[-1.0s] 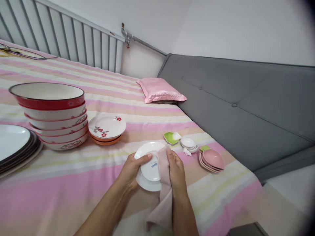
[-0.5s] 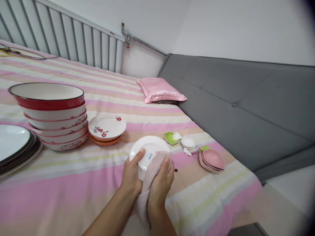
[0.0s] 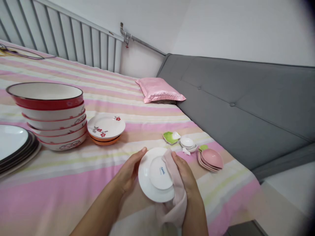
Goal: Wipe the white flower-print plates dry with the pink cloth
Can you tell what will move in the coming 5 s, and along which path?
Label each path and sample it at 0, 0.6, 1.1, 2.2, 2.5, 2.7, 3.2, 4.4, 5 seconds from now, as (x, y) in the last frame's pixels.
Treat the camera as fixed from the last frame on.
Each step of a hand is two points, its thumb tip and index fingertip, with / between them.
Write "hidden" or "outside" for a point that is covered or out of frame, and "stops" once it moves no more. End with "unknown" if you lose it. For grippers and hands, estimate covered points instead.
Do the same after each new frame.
white plate with red flowers: (158, 174) (148, 161) (157, 154) (143, 157) (144, 159) (139, 153) (136, 152) (101, 122) (101, 126)
pale pink cloth: (178, 193) (157, 193) (155, 189) (158, 185) (151, 198) (150, 199) (154, 190) (152, 194) (152, 194)
left hand: (148, 149)/(156, 153) (150, 152)/(148, 147) (148, 148)/(149, 148) (138, 145)/(143, 143) (141, 147)/(148, 146) (132, 144)/(141, 142) (126, 143)/(133, 139) (125, 148)/(128, 148) (124, 149)/(125, 149)
right hand: (172, 151)/(164, 155) (168, 149)/(162, 147) (175, 153)/(170, 150) (174, 158)/(168, 149) (151, 165)/(142, 150) (151, 172)/(135, 159) (163, 159)/(162, 150) (116, 122)/(118, 125) (115, 125)/(121, 123)

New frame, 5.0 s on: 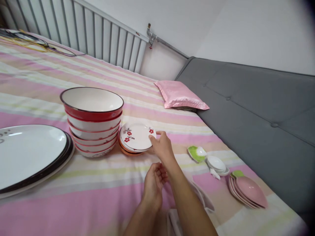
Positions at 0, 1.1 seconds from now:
left hand: (160, 165)/(162, 166) (165, 162)/(169, 163)
right hand: (151, 135)/(155, 133) (196, 155)/(199, 148)

